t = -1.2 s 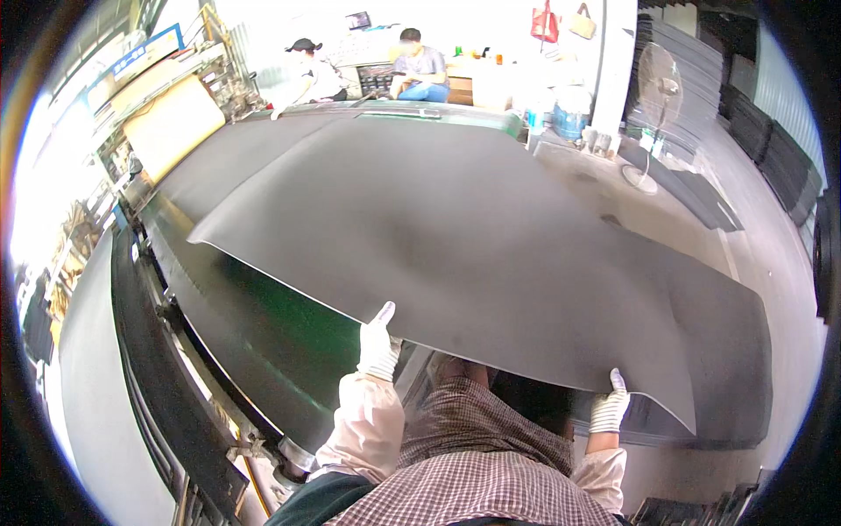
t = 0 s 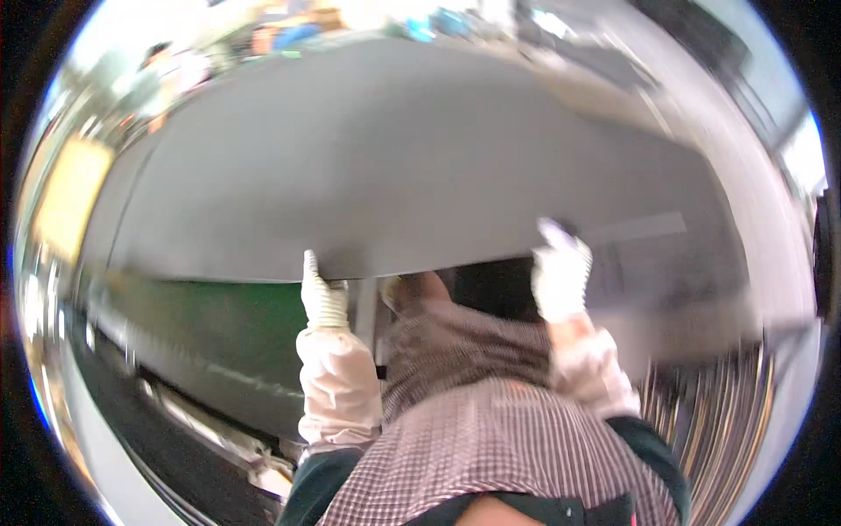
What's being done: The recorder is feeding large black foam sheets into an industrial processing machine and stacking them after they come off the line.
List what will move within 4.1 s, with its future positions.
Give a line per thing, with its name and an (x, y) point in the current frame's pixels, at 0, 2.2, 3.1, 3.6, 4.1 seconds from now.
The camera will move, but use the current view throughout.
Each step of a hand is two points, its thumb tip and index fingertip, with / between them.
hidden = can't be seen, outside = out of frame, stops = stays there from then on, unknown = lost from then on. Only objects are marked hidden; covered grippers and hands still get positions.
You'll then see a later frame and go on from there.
black foam sheet: (374, 171) hidden (92, 214) (92, 214) hidden
black foam sheet: (664, 230) (342, 170) (286, 170) (289, 180) (434, 173)
left hand: (311, 251)/(322, 245) (279, 306)/(285, 261) (286, 255)/(292, 247) (316, 248)/(327, 239) (370, 265)/(378, 263)
right hand: (539, 244)/(541, 234) (555, 266)/(553, 254) (571, 207)/(567, 204) (581, 235)/(580, 220) (504, 243)/(504, 236)

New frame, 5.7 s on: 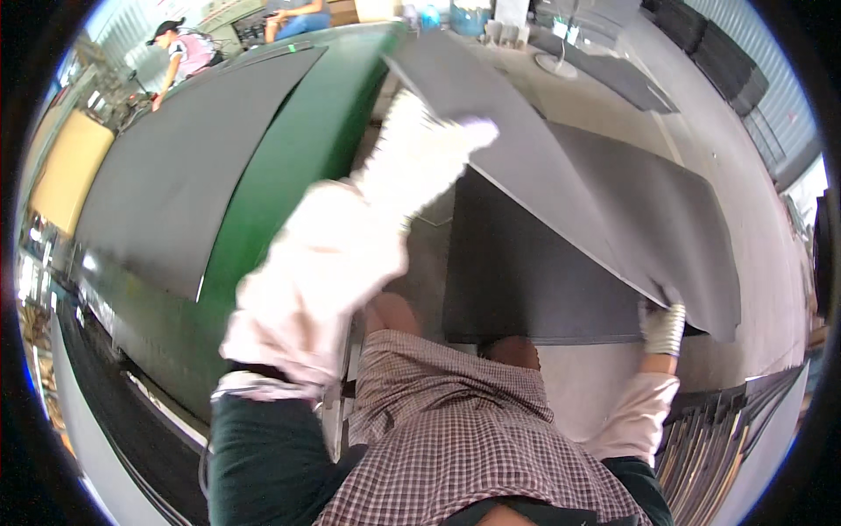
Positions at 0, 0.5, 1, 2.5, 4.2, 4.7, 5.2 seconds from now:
black foam sheet: (591, 197) (257, 222) (224, 205) (334, 194) (76, 221) stops
black foam sheet: (519, 283) (519, 283) (519, 283) (519, 283) (582, 206) (254, 223) (234, 223)
left hand: (471, 132)/(454, 109) (279, 354)/(273, 310) (256, 288)/(257, 283) (350, 293)/(362, 294) (462, 135)/(449, 125) (350, 345)/(324, 304) (267, 286)/(268, 279)
right hand: (646, 298)/(649, 278) (533, 296)/(525, 282) (567, 277)/(565, 270) (529, 282)/(525, 281) (688, 308)/(672, 299) (522, 301)/(516, 285) (538, 278)/(541, 268)

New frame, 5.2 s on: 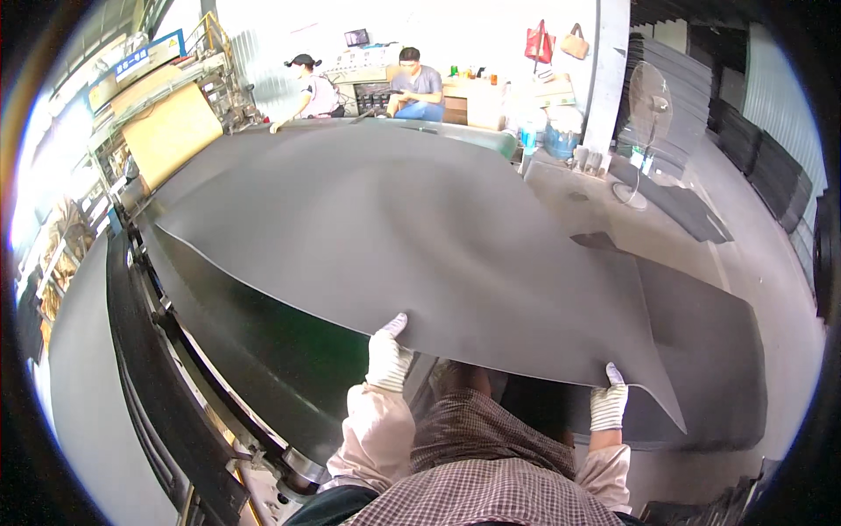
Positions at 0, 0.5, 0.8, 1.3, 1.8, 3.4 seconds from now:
black foam sheet: (427, 250) (427, 245) (425, 245) (468, 263) (452, 277) hidden
black foam sheet: (703, 355) (703, 355) (703, 355) (703, 355) (614, 374) (474, 249)
left hand: (402, 315)/(402, 310) (411, 303)/(411, 297) (456, 318)/(460, 311) (458, 336)/(463, 338) (345, 320)/(340, 335) (327, 334)/(350, 306)
right hand: (607, 368)/(609, 362) (656, 352)/(643, 341) (580, 343)/(589, 334) (580, 355)/(579, 352) (570, 437)/(570, 440) (626, 385)/(620, 381)

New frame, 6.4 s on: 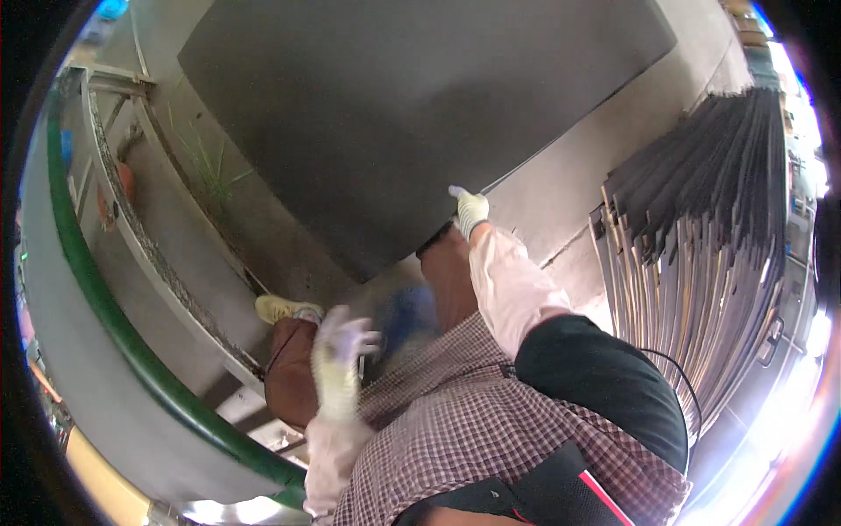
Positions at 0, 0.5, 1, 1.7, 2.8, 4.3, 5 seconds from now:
black foam sheet: (420, 105) (321, 291) outside (142, 467) (158, 460) (101, 452) hidden
black foam sheet: hidden (422, 454) (422, 454) (422, 454) (422, 454) (361, 70) (169, 524)
right hand: (452, 188)/(461, 194) (589, 206)/(595, 164) (495, 290)/(466, 263) (441, 316)/(440, 281) (375, 465)/(358, 445) (486, 157)/(488, 148) (474, 344)/(454, 265)

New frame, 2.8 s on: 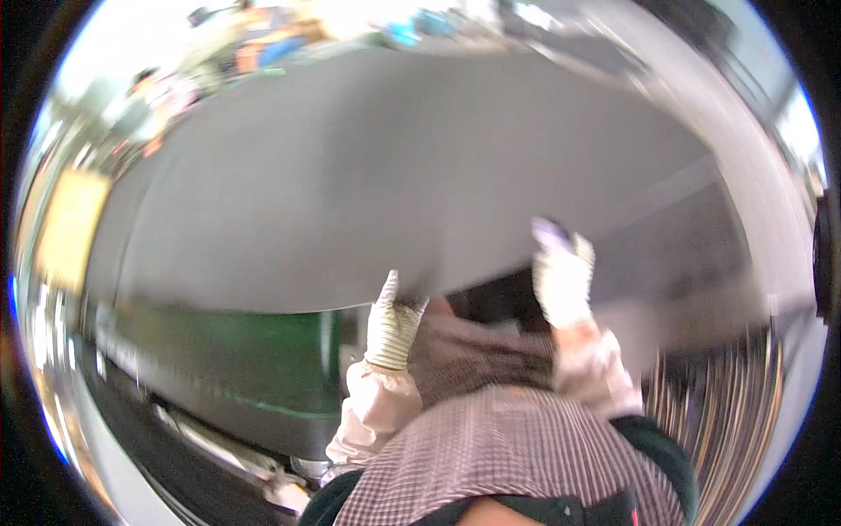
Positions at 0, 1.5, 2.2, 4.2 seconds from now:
black foam sheet: (374, 178) (307, 136) hidden hidden
black foam sheet: (670, 250) (576, 173) (305, 184) (391, 192)
left hand: (380, 282)/(391, 278) (520, 230)/(514, 234) (299, 351)/(316, 320) (393, 285)/(406, 290)
right hand: (548, 242)/(541, 238) (602, 241)/(603, 244) (586, 268)/(580, 257) (501, 277)/(504, 272)

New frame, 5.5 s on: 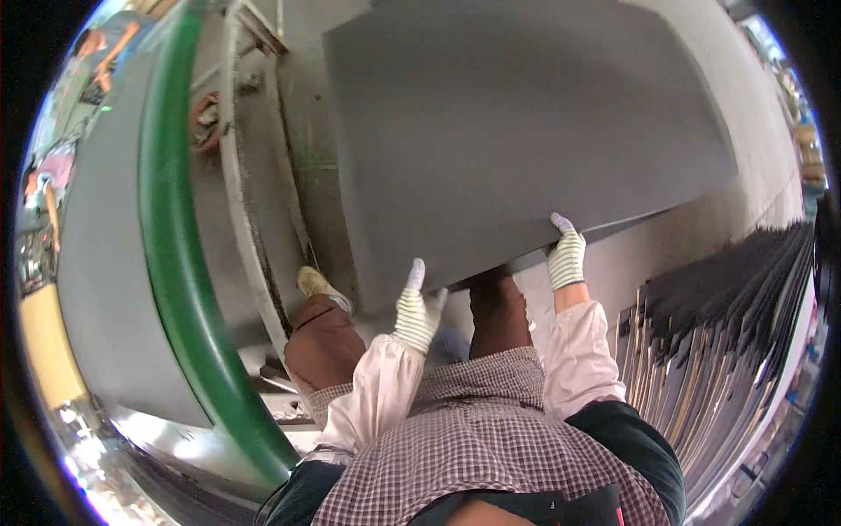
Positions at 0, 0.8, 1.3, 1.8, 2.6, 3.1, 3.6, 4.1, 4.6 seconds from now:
black foam sheet: (513, 138) hidden (160, 514) outside (152, 490) outside (184, 265) (100, 309) (100, 309)
black foam sheet: (611, 231) (611, 231) (611, 231) (611, 231) (611, 231) (611, 231) (611, 231) (513, 180) (491, 151)
left hand: (422, 273)/(427, 270) (239, 492)/(221, 457) (233, 451)/(222, 442) (219, 422)/(215, 402) (240, 414)/(235, 386) (246, 429)/(258, 421) (188, 404)/(171, 409) (355, 294)/(346, 284) (377, 209)/(378, 189)
right hand: (552, 218)/(552, 218) (413, 375)/(407, 337) (515, 294)/(508, 273) (517, 400)/(470, 341) (412, 389)/(421, 340) (387, 416)/(381, 387) (535, 277)/(535, 281) (524, 259)/(524, 268) (562, 241)/(567, 216)

